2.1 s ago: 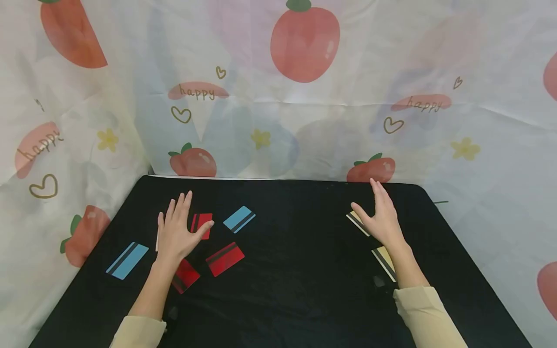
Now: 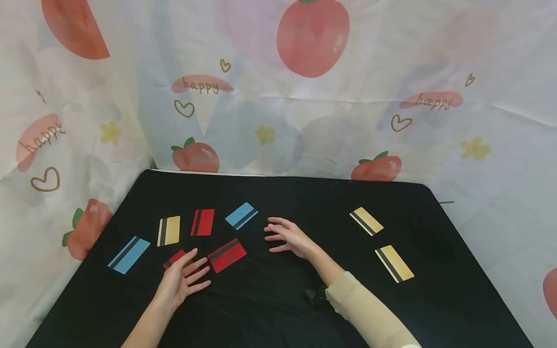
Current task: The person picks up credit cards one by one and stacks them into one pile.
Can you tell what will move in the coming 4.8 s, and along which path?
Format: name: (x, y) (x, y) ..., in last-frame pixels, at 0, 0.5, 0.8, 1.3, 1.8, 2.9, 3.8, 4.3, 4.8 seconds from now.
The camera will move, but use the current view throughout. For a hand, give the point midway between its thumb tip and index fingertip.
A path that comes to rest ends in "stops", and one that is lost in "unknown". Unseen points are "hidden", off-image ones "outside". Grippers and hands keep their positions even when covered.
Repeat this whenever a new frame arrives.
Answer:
red credit card: (227, 256) (227, 256) (227, 256) (227, 254) (228, 253) (233, 254) (247, 244) (261, 240) (273, 238)
left hand: (206, 248) (208, 250) (209, 251) (209, 253) (215, 253) (226, 250) (241, 239) (256, 235) (268, 230)
right hand: (280, 221) (264, 227) (259, 228) (258, 229) (259, 228) (256, 235) (269, 231) (284, 230) (297, 230)

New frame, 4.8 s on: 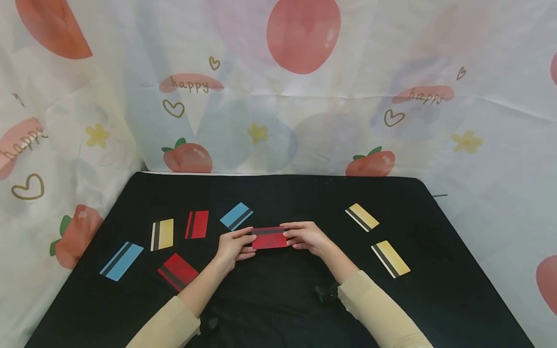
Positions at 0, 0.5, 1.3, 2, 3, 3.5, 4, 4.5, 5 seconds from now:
red credit card: (269, 238) (280, 236) (288, 235) stops
left hand: (263, 230) (275, 228) (283, 227) (285, 229) stops
right hand: (293, 229) (302, 228) (313, 228) (313, 231) (313, 232) (313, 233) (313, 233) (313, 232) (324, 226)

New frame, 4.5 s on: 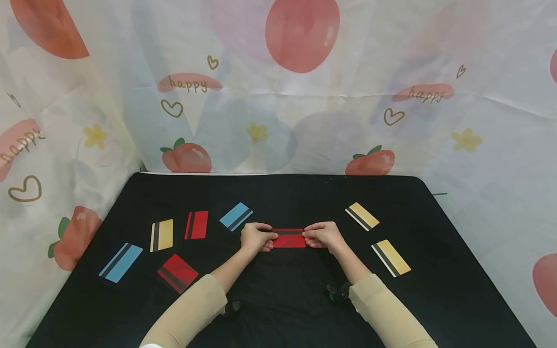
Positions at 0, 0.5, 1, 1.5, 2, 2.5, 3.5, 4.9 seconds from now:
left hand: (285, 230) (288, 229) (305, 227) (324, 223) (347, 231) (365, 235) (384, 237) (381, 247)
right hand: (313, 232) (324, 225) (348, 227) (391, 237) (417, 247) (429, 258) (432, 266) (424, 262)

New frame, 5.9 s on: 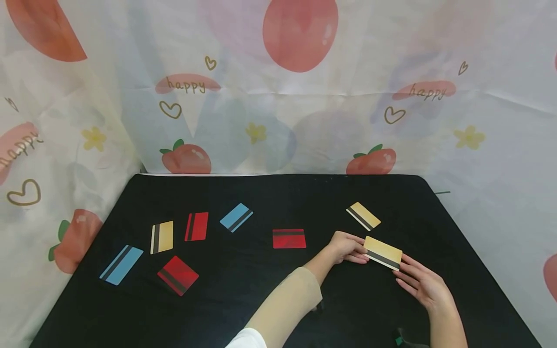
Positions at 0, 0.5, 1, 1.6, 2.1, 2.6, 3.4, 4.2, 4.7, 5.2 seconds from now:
gold credit card: (383, 253) (379, 249) (369, 245) (354, 238) (339, 235) (323, 234) (301, 235) (291, 237) stops
left hand: (376, 247) (373, 244) (364, 239) (349, 233) (335, 230) (319, 231) (298, 232) (288, 234) stops
right hand: (409, 258) (403, 252) (394, 246) (379, 238) (362, 233) (349, 234) (327, 233) (317, 235) stops

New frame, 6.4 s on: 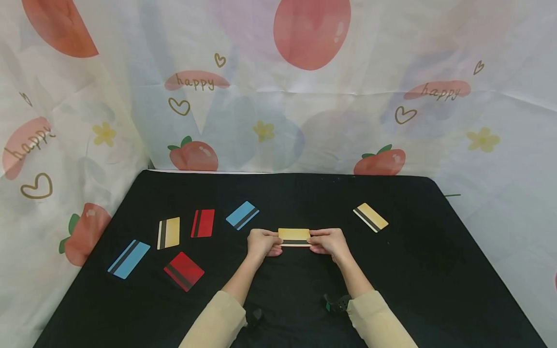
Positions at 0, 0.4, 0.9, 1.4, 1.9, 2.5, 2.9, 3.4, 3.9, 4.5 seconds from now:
left hand: (291, 237) (291, 237) (291, 237) (291, 237) (290, 236) (301, 227) (314, 223) (331, 216) (348, 215) (361, 214)
right hand: (319, 236) (319, 237) (319, 237) (319, 236) (323, 233) (354, 224) (370, 219) (381, 215) (390, 211) (400, 209)

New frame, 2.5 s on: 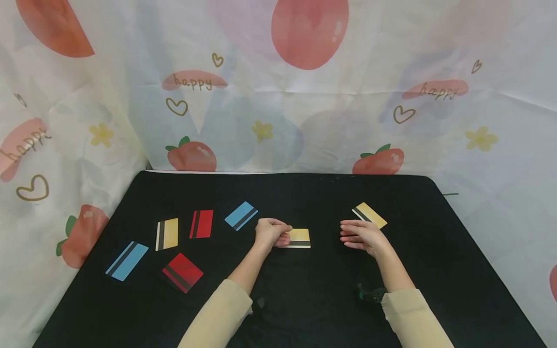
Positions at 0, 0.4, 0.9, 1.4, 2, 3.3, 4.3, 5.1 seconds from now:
left hand: (300, 227) (313, 223) (330, 216) (347, 215) (359, 214) (364, 214) (363, 217) (364, 221)
right hand: (353, 224) (368, 218) (379, 214) (389, 211) (398, 208) (393, 209) (383, 218) (376, 220)

